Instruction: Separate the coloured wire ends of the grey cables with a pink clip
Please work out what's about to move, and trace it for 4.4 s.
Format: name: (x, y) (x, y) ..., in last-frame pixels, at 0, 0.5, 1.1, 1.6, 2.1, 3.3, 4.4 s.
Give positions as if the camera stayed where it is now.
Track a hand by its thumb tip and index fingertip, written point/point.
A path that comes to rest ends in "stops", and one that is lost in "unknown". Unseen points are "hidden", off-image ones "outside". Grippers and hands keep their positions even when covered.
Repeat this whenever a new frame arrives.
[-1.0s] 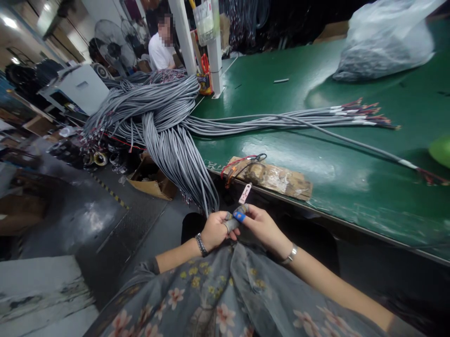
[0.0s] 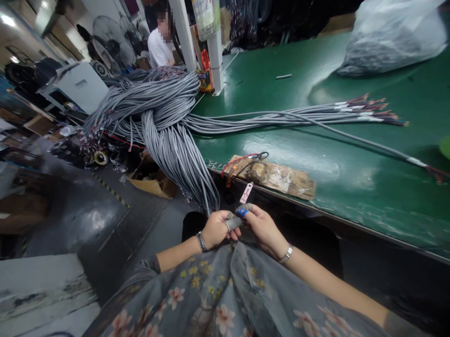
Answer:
left hand: (245, 218)/(237, 228) (247, 221)/(238, 227) (238, 214)/(232, 222) (234, 211)/(230, 219) (238, 215)/(233, 224) (238, 213)/(231, 219) (243, 214)/(236, 223)
right hand: (237, 207)/(241, 212) (237, 213)/(240, 216) (236, 212)/(238, 214) (236, 215)/(243, 220) (236, 212)/(237, 216) (248, 186)/(239, 195) (249, 186)/(239, 193)

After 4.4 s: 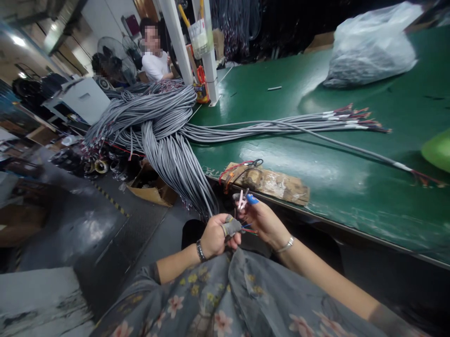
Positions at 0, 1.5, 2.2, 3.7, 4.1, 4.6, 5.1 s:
left hand: (241, 221)/(235, 230) (243, 217)/(236, 225) (236, 214)/(231, 222) (236, 215)/(231, 223) (237, 212)/(233, 221) (236, 217)/(232, 227) (255, 240)/(243, 243)
right hand: (245, 193)/(237, 200) (245, 189)/(239, 195) (247, 192)/(238, 197) (248, 195)/(243, 204) (246, 193)/(238, 197) (256, 195)/(238, 204) (235, 228)/(244, 230)

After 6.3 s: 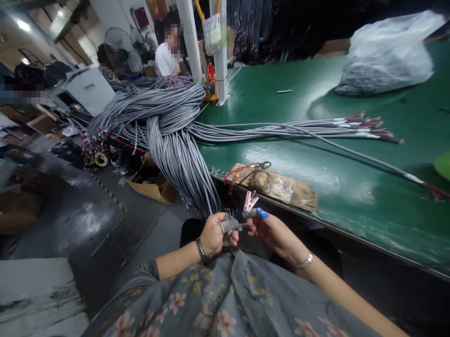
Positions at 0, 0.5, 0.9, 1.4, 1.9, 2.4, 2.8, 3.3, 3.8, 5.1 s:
left hand: (239, 220)/(233, 228) (249, 218)/(245, 224) (249, 218)/(244, 225) (246, 218)/(241, 227) (248, 215)/(242, 225) (247, 218)/(240, 227) (258, 235)/(246, 238) (256, 227)/(247, 237) (240, 219)/(236, 226) (242, 221)/(238, 230)
right hand: (254, 208)/(247, 217) (254, 194)/(243, 201) (252, 192)/(243, 199) (252, 196)/(243, 202) (251, 192)/(246, 201) (256, 193)/(244, 203) (241, 223)/(245, 228) (247, 221)/(248, 224) (237, 215)/(239, 219) (249, 208)/(251, 213)

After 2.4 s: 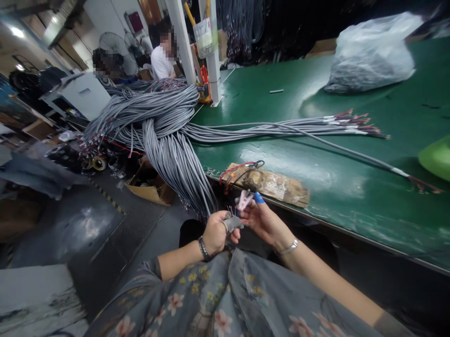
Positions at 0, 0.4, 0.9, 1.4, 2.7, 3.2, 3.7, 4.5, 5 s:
left hand: (243, 217)/(236, 226) (253, 233)/(243, 237) (252, 225)/(244, 235) (236, 218)/(232, 225) (238, 220)/(235, 229) stops
right hand: (251, 192)/(240, 203) (237, 222)/(241, 226) (242, 219)/(244, 223) (233, 214)/(236, 218) (245, 207)/(247, 212) (232, 217)/(237, 221) (234, 217)/(243, 224) (235, 217)/(237, 222) (240, 214)/(246, 219)

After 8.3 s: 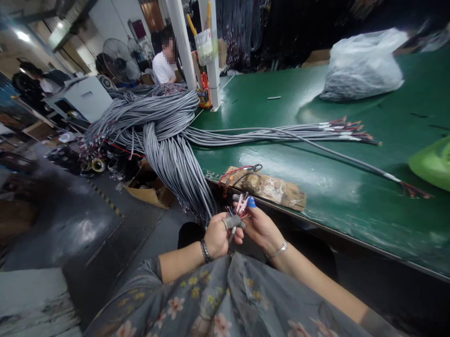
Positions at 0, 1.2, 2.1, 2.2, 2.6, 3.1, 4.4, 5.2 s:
left hand: (241, 215)/(237, 223) (237, 217)/(234, 223) (247, 232)/(238, 241) (243, 227)/(238, 239) (243, 228)/(238, 237) (238, 221)/(236, 229) (249, 231)/(241, 238) (236, 220)/(234, 227)
right hand: (245, 200)/(235, 204) (245, 195)/(239, 199) (234, 224)/(236, 227) (235, 222)/(237, 227) (234, 221)/(234, 223) (247, 203)/(240, 213) (239, 225)/(242, 227) (240, 218)/(236, 220)

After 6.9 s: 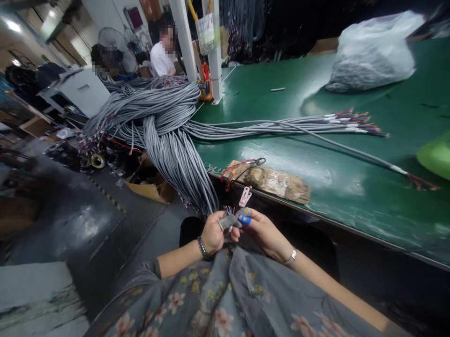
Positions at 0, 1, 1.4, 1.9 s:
left hand: (236, 214)/(235, 225) (235, 214)/(233, 223) (242, 210)/(242, 219) (242, 208)/(240, 216)
right hand: (239, 216)/(239, 221) (245, 211)/(249, 218) (249, 196)/(243, 203) unknown

